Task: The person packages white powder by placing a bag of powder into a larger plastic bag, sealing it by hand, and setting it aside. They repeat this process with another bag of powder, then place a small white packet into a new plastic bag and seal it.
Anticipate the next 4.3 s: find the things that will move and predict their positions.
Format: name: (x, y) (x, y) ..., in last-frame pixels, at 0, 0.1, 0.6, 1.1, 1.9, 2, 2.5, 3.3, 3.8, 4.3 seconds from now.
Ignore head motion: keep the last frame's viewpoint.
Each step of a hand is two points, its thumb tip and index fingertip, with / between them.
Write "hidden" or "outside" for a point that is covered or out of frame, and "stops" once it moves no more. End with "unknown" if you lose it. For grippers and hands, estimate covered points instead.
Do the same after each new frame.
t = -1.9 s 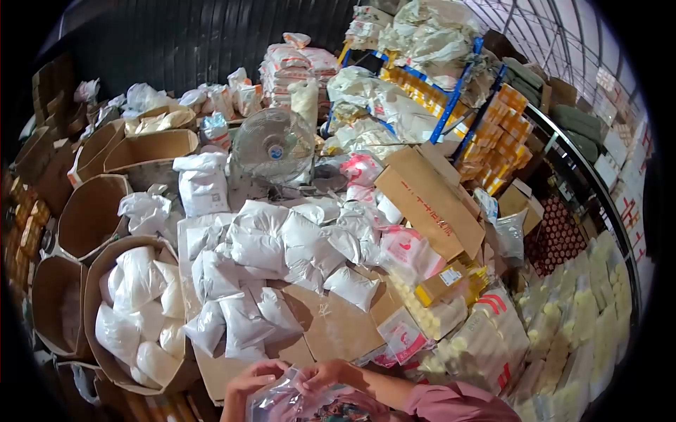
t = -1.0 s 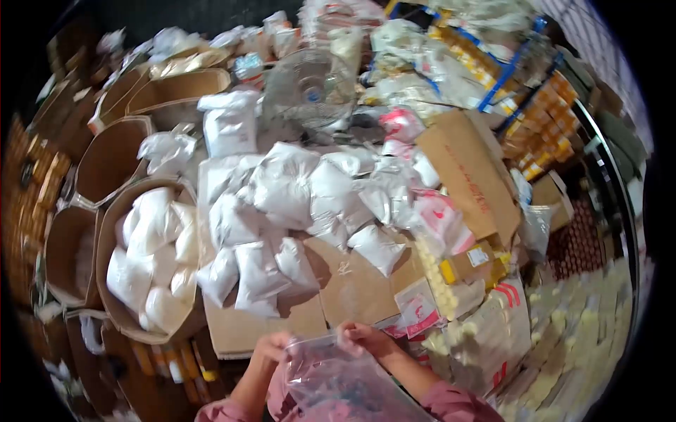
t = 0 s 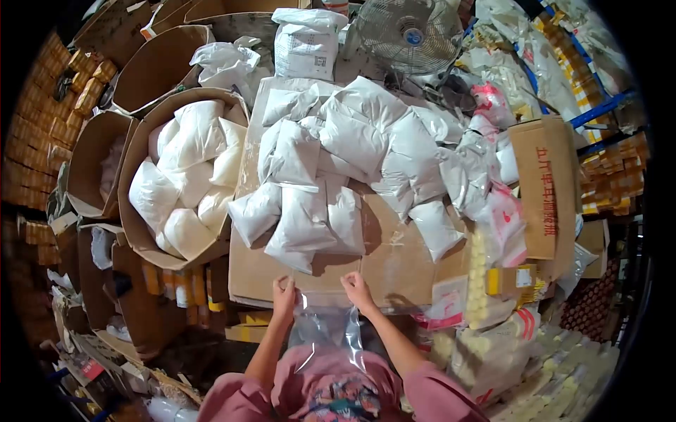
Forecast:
clear plastic zip bag: (325, 327) (317, 302) (312, 273) (354, 298) (382, 315) (380, 318) (386, 329) (381, 308) (391, 308) (391, 295)
bag of white powder: (301, 227) (301, 227) (303, 220) (343, 257) (385, 279) (382, 282) (379, 282) (379, 282) (385, 285) (387, 273)
left hand: (292, 281)/(288, 278) (283, 260)/(279, 258) (283, 241)/(285, 248) (308, 252)/(315, 261) (369, 308)/(366, 316) (365, 310)/(363, 317) (368, 331)/(368, 328) (367, 306)/(361, 306) (376, 298)/(371, 298) (378, 283)/(375, 280)
right hand: (342, 281)/(346, 283) (335, 259)/(340, 260) (328, 239)/(328, 246) (376, 260)/(375, 274) (398, 310)/(399, 317) (395, 315)/(397, 322) (409, 331)/(408, 332) (397, 308)/(397, 307) (407, 301)/(399, 297) (406, 295)/(408, 290)

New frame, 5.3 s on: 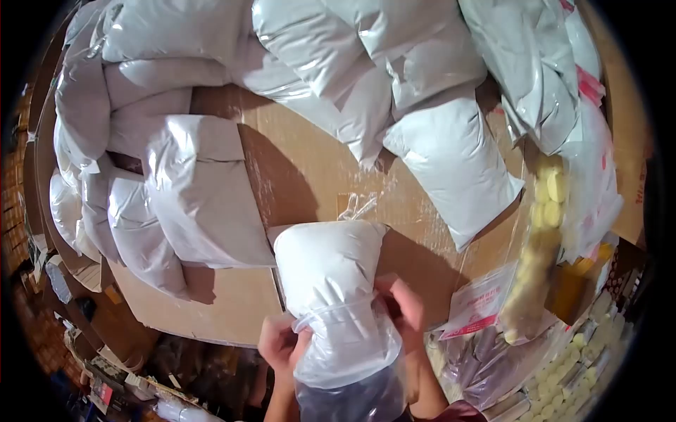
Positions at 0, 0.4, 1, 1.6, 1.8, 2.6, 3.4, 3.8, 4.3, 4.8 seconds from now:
clear plastic zip bag: (349, 364) (316, 349) (317, 372) (329, 360) (338, 361) outside (366, 421) outside (374, 390) (348, 397)
bag of white powder: (336, 301) (323, 295) (330, 332) (334, 329) (340, 333) (361, 395) (354, 352) (360, 363) (351, 335) (334, 341)
left hand: (307, 325)/(295, 326) (281, 278)/(280, 292) (317, 317)/(313, 316) (321, 306)/(311, 300) (318, 312)/(310, 308) outside (286, 417)/(284, 403) outside (338, 391)/(316, 382) (288, 415)/(288, 411)
right hand: (372, 297)/(368, 292) (364, 271)/(363, 268) (361, 326)/(358, 325) (382, 311)/(384, 300) (392, 316)/(391, 306) outside (441, 421)/(436, 413) (413, 413)/(438, 398) (415, 395)/(425, 381) (393, 387)/(398, 379)

